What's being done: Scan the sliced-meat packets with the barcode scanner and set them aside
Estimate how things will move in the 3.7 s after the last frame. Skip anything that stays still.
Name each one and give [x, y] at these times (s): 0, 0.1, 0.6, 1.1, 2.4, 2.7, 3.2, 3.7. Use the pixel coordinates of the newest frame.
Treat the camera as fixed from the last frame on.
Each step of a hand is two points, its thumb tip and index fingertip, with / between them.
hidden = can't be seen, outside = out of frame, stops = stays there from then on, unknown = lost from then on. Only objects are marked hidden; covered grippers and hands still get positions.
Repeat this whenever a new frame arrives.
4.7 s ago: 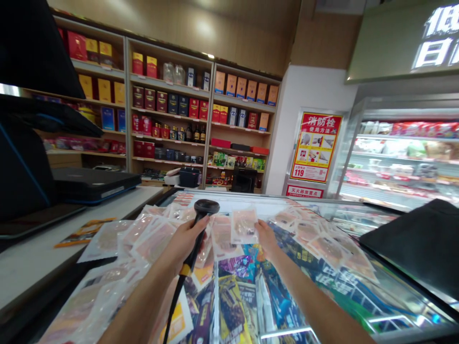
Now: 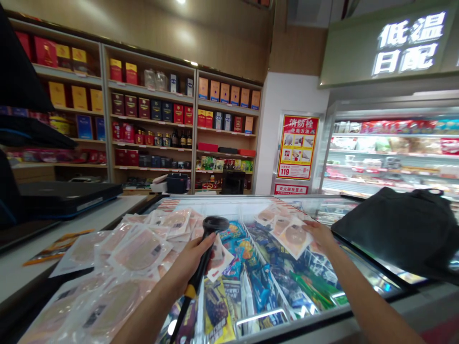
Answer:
black and yellow barcode scanner: [206, 250] [206, 251] [204, 253] [199, 252] [169, 249] [142, 256] [143, 257] [191, 251]
sliced-meat packet with yellow label: [296, 237] [286, 233] [250, 233] [244, 235] [228, 235] [221, 231] [190, 272] [194, 288]
clear sliced-meat packet: hidden hidden hidden hidden hidden hidden [274, 236] [283, 231]
left hand: [216, 234]/[214, 248] [217, 234]/[215, 250] [213, 237]/[213, 249] [208, 237]/[207, 250] [178, 234]/[181, 246] [155, 237]/[156, 251] [157, 238]/[155, 253] [200, 235]/[201, 248]
right hand: [300, 227]/[298, 222] [291, 222]/[289, 218] [257, 219]/[254, 216] [252, 220]/[250, 217] [236, 220]/[235, 215] [234, 215]/[232, 210] [207, 235]/[203, 232] [278, 223]/[288, 220]

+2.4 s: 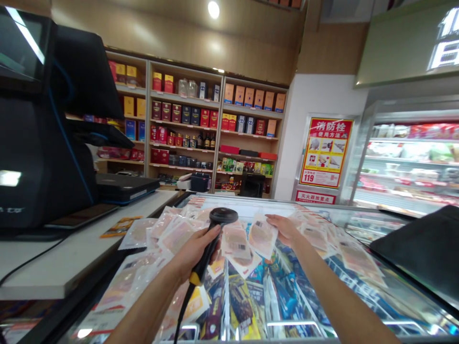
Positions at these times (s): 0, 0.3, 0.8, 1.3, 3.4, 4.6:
black and yellow barcode scanner: [212, 239] [192, 241] [193, 243] [230, 244] [225, 234] [234, 242]
sliced-meat packet with yellow label: [263, 235] [259, 230] [230, 264] [238, 279] stops
clear sliced-meat packet: hidden hidden [315, 241] [314, 239] [267, 229] [256, 233]
left hand: [220, 227]/[221, 238] [203, 227]/[201, 240] [204, 228]/[201, 241] [239, 231]/[238, 243] [232, 221]/[233, 232] [243, 229]/[240, 242]
right hand: [266, 222]/[264, 217] [265, 216]/[263, 212] [237, 233]/[233, 230] [308, 231]/[318, 230] [273, 233]/[271, 229] [313, 242]/[326, 238]

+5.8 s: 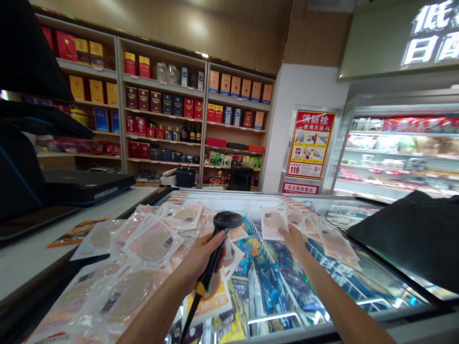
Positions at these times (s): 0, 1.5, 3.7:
black and yellow barcode scanner: [217, 246] [219, 236] [192, 237]
clear sliced-meat packet: [274, 223] [267, 225] [212, 230]
left hand: [226, 232]/[227, 245] [227, 220]/[228, 232] [202, 221]/[201, 233]
right hand: [281, 229]/[278, 225] [274, 231]/[271, 227] [253, 222]/[257, 219]

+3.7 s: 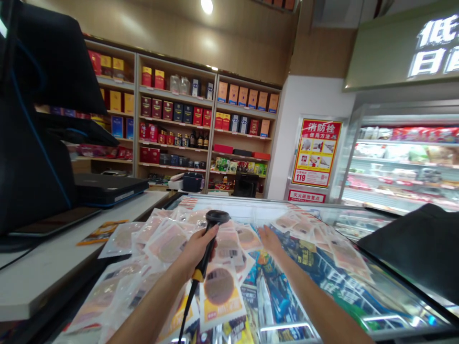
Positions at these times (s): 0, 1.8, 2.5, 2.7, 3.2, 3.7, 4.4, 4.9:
black and yellow barcode scanner: [209, 241] [245, 241] [245, 243] [243, 243] [236, 240] [234, 238] [239, 241] [243, 246]
clear sliced-meat packet: [287, 222] [281, 225] [278, 223] [275, 221] [271, 220] [267, 221] [278, 219] [278, 220]
left hand: [219, 226]/[217, 238] [254, 230]/[251, 245] [255, 231]/[251, 244] [253, 230]/[250, 242] [244, 227]/[243, 239] [243, 225]/[240, 237] [248, 228]/[247, 241] [253, 232]/[249, 246]
right hand: [263, 229]/[266, 226] [291, 218]/[290, 218] [286, 215]/[286, 214] [284, 214]/[283, 213] [279, 213]/[278, 211] [276, 212]/[275, 212] [286, 213]/[285, 212] [287, 214]/[287, 212]

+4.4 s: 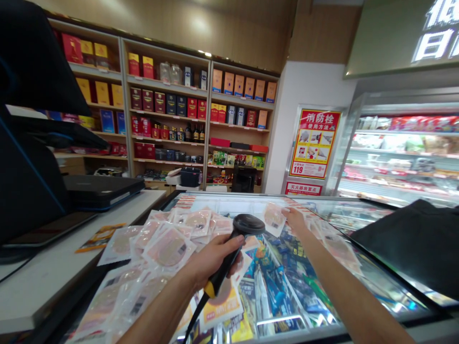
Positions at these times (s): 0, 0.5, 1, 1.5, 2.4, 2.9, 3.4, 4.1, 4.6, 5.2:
black and yellow barcode scanner: [235, 249] [238, 254] [220, 244] [199, 239] [229, 237] [233, 243] [228, 249] [223, 247] [211, 233] [217, 237]
clear sliced-meat packet: [274, 219] [274, 220] [267, 222] [242, 234] [246, 238] [246, 238] [246, 238] [246, 238] hidden hidden
clear sliced-meat packet: hidden hidden hidden [298, 225] [298, 225] [284, 218] [274, 217] [257, 217] [245, 232] [247, 231]
left hand: [243, 236]/[242, 249] [247, 240]/[244, 253] [230, 230]/[228, 244] [210, 224]/[207, 238] [236, 226]/[235, 239] [242, 231]/[240, 244] [235, 235]/[236, 247] [231, 233]/[230, 245] [220, 218]/[218, 228] [224, 223]/[223, 235]
right hand: [282, 212]/[281, 210] [283, 213]/[283, 210] [277, 215]/[275, 213] [251, 224]/[249, 218] [301, 228]/[309, 227] [293, 220]/[289, 226] unknown

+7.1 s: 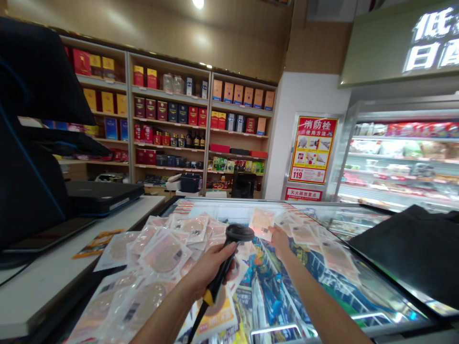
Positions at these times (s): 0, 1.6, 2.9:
black and yellow barcode scanner: [228, 258] [212, 254] [218, 251]
clear sliced-meat packet: [262, 224] [240, 238] [240, 238]
left hand: [235, 242]/[236, 255] [221, 239]/[221, 252] [224, 237]/[224, 252]
right hand: [270, 228]/[266, 229] [276, 233]/[280, 230] [306, 230]/[307, 231]

